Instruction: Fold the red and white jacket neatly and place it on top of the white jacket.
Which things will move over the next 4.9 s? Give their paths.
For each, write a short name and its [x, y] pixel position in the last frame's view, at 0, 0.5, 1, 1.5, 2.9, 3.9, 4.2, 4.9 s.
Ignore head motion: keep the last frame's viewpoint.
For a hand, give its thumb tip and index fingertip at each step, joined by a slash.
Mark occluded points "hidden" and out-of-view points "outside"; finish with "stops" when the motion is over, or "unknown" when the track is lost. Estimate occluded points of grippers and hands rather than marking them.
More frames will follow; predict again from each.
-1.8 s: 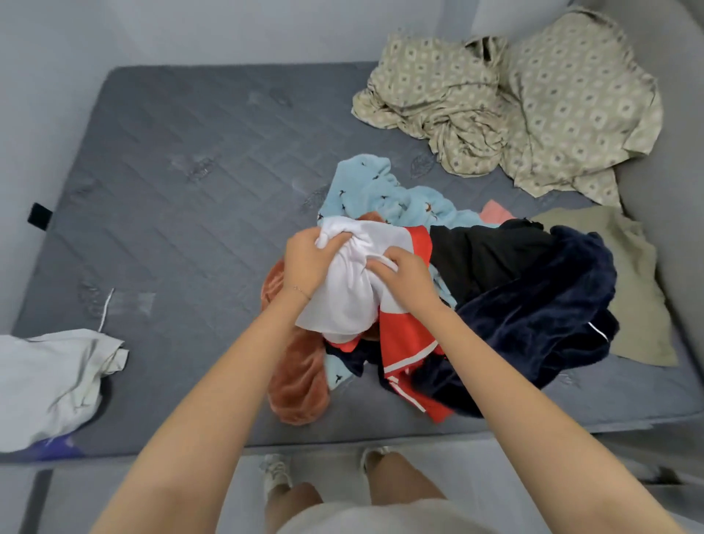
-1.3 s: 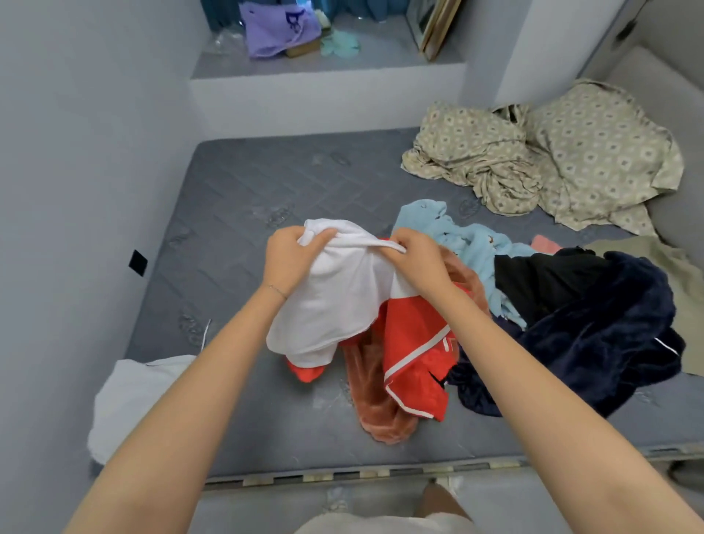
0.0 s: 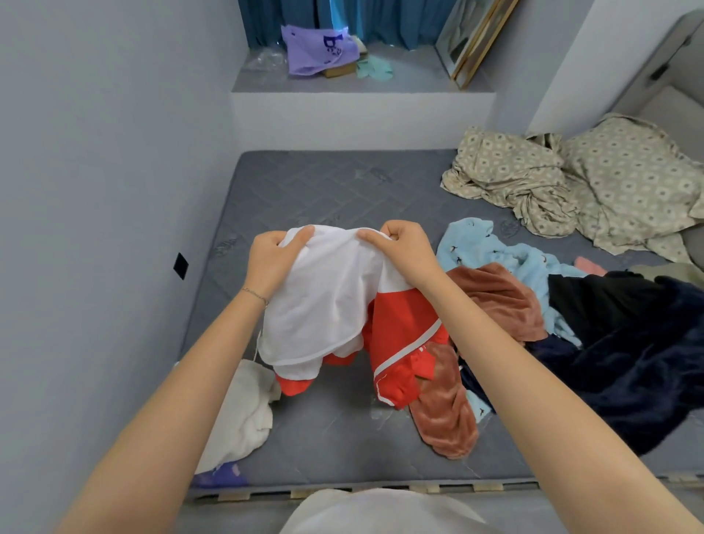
red and white jacket: [343, 299] [340, 346] [350, 362] [352, 366] [330, 350] [338, 307] [353, 322] [358, 324]
left hand: [312, 230]/[277, 246] [321, 306]/[300, 313] [320, 356]/[304, 352] [369, 378]/[360, 365] [315, 323]/[314, 324] [287, 223]/[289, 241] [292, 252]/[288, 270] [300, 232]/[314, 249]
right hand: [360, 231]/[396, 245] [361, 306]/[388, 315] [379, 361]/[384, 355] [385, 380]/[395, 367] [335, 307]/[336, 308] [348, 223]/[343, 235] [357, 241]/[352, 246] [390, 275]/[388, 276]

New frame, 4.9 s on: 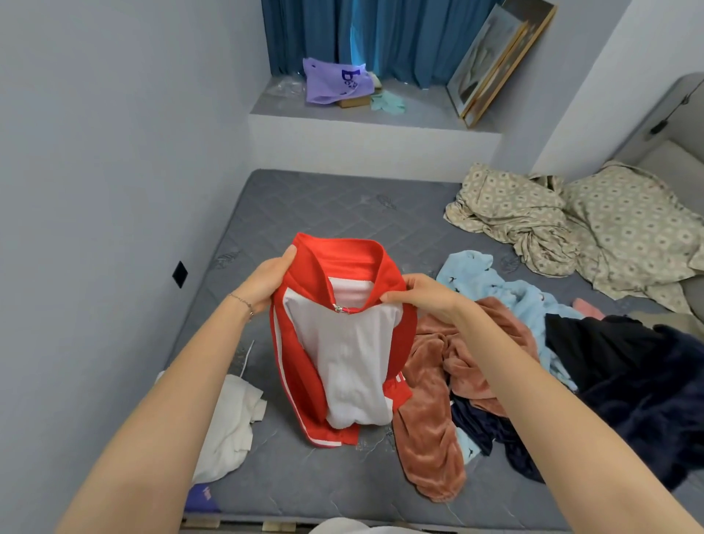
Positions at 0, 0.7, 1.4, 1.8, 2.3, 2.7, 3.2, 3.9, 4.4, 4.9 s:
red and white jacket: [347, 347] [346, 336] [352, 304] [410, 361] [403, 413] [352, 373] [351, 361] [365, 373] [369, 371] [378, 361]
left hand: [297, 250]/[310, 267] [287, 277]/[281, 278] [300, 215]/[297, 218] [345, 249]/[330, 251] [348, 275]/[334, 273] [323, 297]/[317, 293] [332, 293]/[328, 285] [376, 336]/[375, 327] [393, 336]/[393, 339] [415, 320]/[414, 314]
right hand: [382, 300]/[380, 300] [382, 257]/[405, 277] [420, 198]/[441, 230] [485, 224]/[515, 264] [443, 259]/[470, 283] [387, 290]/[401, 303] [382, 298]/[392, 294] [405, 349]/[413, 348] [422, 343]/[422, 348] [430, 329]/[430, 331]

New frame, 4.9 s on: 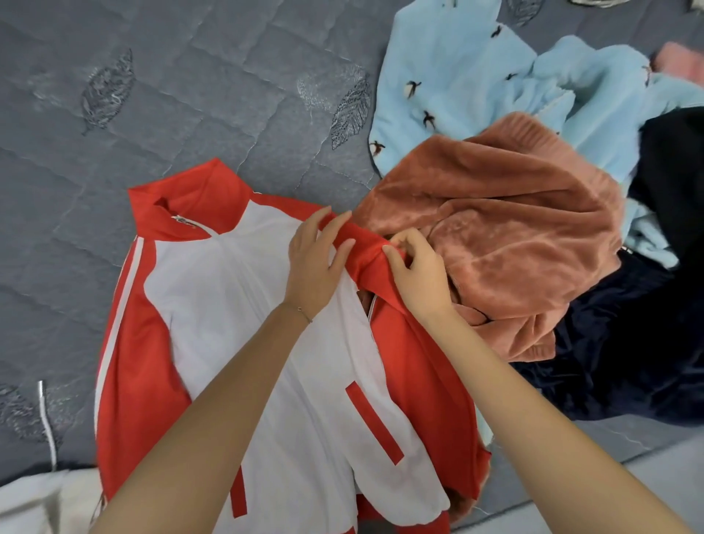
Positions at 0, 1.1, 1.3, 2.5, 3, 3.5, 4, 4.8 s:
red and white jacket: [292, 369] [292, 371] [295, 368] [328, 360] [359, 368] [370, 374] [368, 363] [375, 345]
left hand: [349, 238]/[346, 216] [335, 242]/[338, 239] [338, 224]/[339, 221] [439, 174]/[432, 184] [512, 190]/[521, 199] [512, 167]/[533, 172] [496, 132]/[506, 139] [498, 137]/[501, 147]
right hand: [387, 248]/[389, 254] [357, 289]/[371, 290] [381, 251]/[392, 276] [526, 196]/[552, 235] [577, 182]/[609, 224] [624, 168]/[649, 215] [657, 172]/[673, 172] [697, 189]/outside

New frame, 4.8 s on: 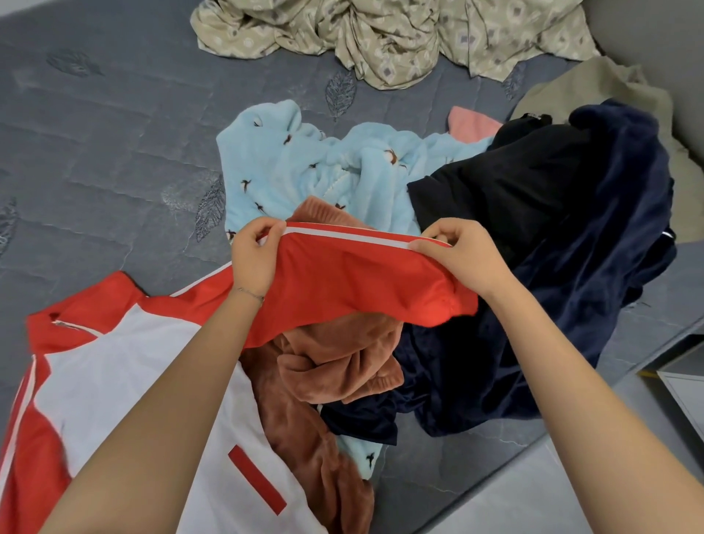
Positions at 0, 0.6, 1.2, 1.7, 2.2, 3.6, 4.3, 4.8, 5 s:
red and white jacket: [160, 424] [143, 450] [107, 503] [108, 500] [61, 528] outside outside outside outside
left hand: [281, 225]/[286, 231] [253, 287]/[243, 260] [50, 442]/[36, 411] [3, 523]/outside outside outside outside outside outside
right hand: [409, 243]/[421, 251] [316, 272]/[325, 233] [94, 407]/[114, 351] [23, 482]/[17, 434] outside outside outside outside outside

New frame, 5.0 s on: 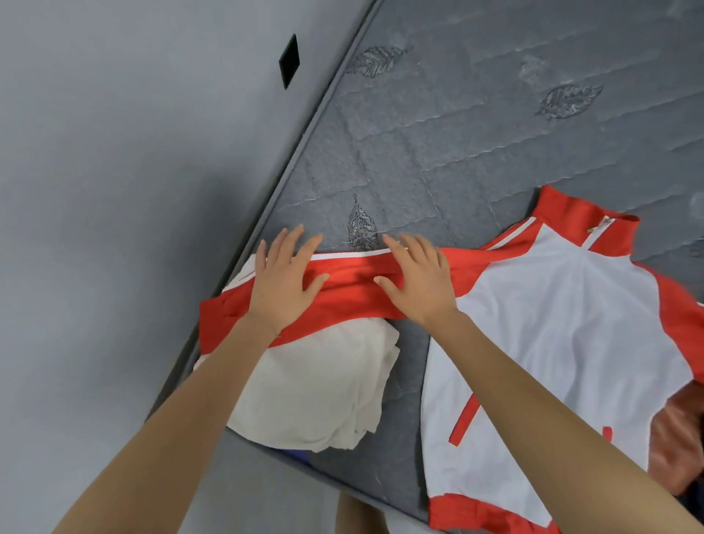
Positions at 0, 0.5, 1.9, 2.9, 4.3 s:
red and white jacket: [544, 374] [570, 386] [572, 392] [615, 453] [604, 422]
left hand: [324, 275]/[316, 244] [460, 324]/[455, 286] [469, 489]/[436, 461] [452, 499]/[453, 506] [457, 418]/[452, 371]
right hand: [377, 276]/[387, 244] [511, 336]/[529, 299] [598, 524]/[600, 524] outside [534, 431]/[547, 381]

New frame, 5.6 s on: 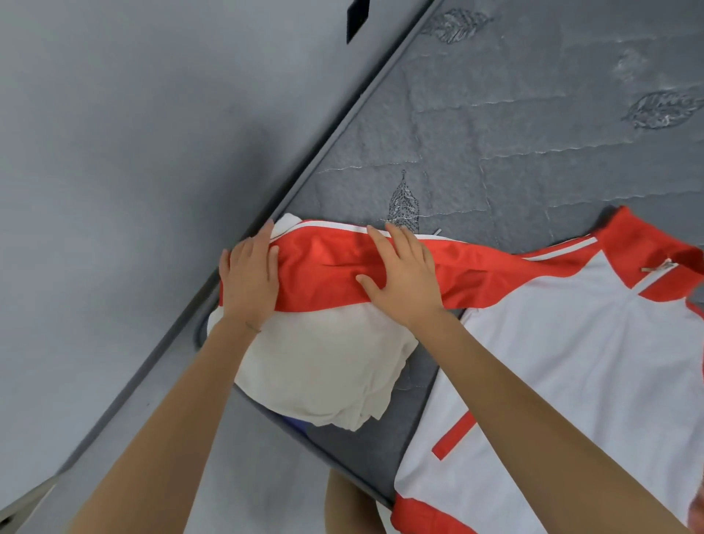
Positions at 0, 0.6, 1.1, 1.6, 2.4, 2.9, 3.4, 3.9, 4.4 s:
red and white jacket: [572, 402] [578, 409] [637, 441] [599, 419] [604, 438] [673, 470] outside outside outside
left hand: [271, 247]/[269, 228] [340, 257]/[328, 259] [484, 271]/[487, 274] [560, 348]/[560, 313] [628, 389]/[639, 351] outside outside outside outside
right hand: [359, 273]/[372, 227] [336, 332]/[364, 269] [533, 321]/[528, 307] [687, 366]/[691, 374] outside outside outside outside outside

